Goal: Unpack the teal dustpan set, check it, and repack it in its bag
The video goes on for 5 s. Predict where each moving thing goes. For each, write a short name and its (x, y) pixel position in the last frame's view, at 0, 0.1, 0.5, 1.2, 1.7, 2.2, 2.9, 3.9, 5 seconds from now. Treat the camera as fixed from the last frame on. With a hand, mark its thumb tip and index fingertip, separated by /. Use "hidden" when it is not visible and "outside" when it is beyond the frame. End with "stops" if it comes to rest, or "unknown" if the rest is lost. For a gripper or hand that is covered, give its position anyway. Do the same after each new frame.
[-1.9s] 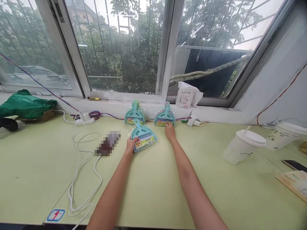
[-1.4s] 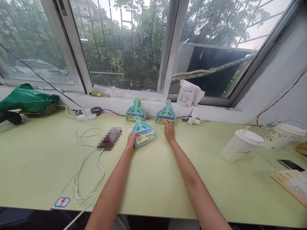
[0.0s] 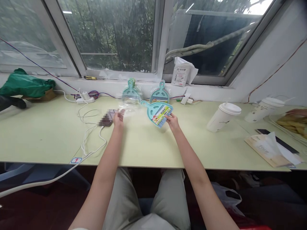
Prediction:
teal dustpan: (158, 112) (164, 110) (153, 117) (146, 118) (156, 125) (153, 130) (144, 127) (159, 123) (148, 119)
small teal brush: (158, 112) (163, 109) (151, 117) (145, 118) (152, 124) (161, 126) (175, 125) (159, 124) (147, 118)
colorful paper label card: (162, 116) (166, 114) (156, 119) (175, 112) (193, 115) stops
clear plastic bag: (115, 106) (114, 105) (104, 106) stops
right hand: (165, 116)/(166, 113) (169, 115)/(170, 112) (159, 119)/(160, 116) (175, 116)/(172, 117) (154, 120)/(154, 120) (162, 115)/(160, 121) (176, 120)/(180, 120) (156, 124)/(155, 123) (184, 118)/(186, 117)

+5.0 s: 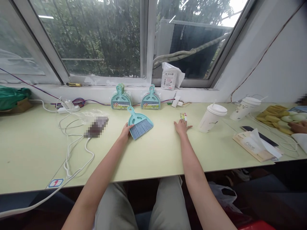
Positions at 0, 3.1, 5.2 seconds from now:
teal dustpan: (140, 125) (132, 120) (147, 119)
small teal brush: (139, 124) (131, 119) (147, 117)
colorful paper label card: (184, 117) (131, 122) (149, 122)
left hand: (135, 124)/(133, 122) (130, 125)/(128, 118) (92, 111)/(85, 110)
right hand: (176, 121)/(178, 120) (145, 124)/(142, 121) (151, 123)/(154, 121)

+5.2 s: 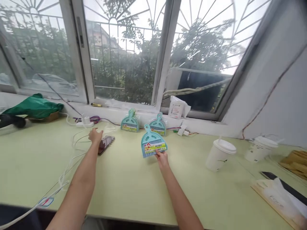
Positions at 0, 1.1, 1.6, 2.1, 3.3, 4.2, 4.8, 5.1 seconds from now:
teal dustpan: (153, 144) (153, 144) (156, 148) (153, 156) (154, 142) (157, 141) (146, 142) (144, 148)
small teal brush: (153, 141) (152, 142) (155, 147) (153, 155) (153, 140) (157, 139) (145, 140) (144, 147)
colorful paper label card: (154, 148) (156, 148) (161, 150) (158, 156) (156, 150) (157, 146) (147, 144) (145, 150)
clear plastic bag: (105, 130) (131, 144) (136, 147) (128, 145) (150, 143) (153, 146) (144, 145) (142, 150)
left hand: (106, 128)/(101, 126) (131, 150)/(134, 150) (145, 153)/(142, 149) (134, 146)/(135, 146) (150, 148)/(150, 144) (151, 152)/(156, 149) (140, 147)/(142, 145) (138, 150)/(140, 148)
right hand: (156, 148)/(159, 147) (157, 150)/(159, 147) (162, 153)/(163, 149) (160, 158)/(160, 153) (157, 151)/(161, 145) (160, 148)/(163, 145) (158, 155)/(154, 147) (157, 155)/(158, 155)

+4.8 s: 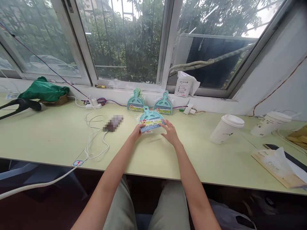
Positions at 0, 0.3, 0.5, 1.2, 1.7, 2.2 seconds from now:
teal dustpan: (152, 120) (150, 126) (149, 126) (151, 127) (158, 127) (158, 123)
small teal brush: (151, 118) (150, 125) (149, 125) (152, 126) (157, 124) (158, 120)
colorful paper label card: (153, 122) (151, 127) (150, 128) (151, 129) (158, 129) (158, 126)
clear plastic bag: (151, 120) (149, 125) (148, 125) (151, 127) (158, 127) (158, 123)
left hand: (146, 125)/(148, 123) (145, 127)/(147, 126) (144, 127)/(146, 127) (144, 125)/(147, 126) (151, 130)/(152, 126) (150, 124)/(150, 123)
right hand: (164, 131)/(160, 124) (163, 131)/(164, 131) (161, 133)/(161, 132) (163, 129)/(161, 129) (165, 128)/(167, 124) (169, 125)/(170, 122)

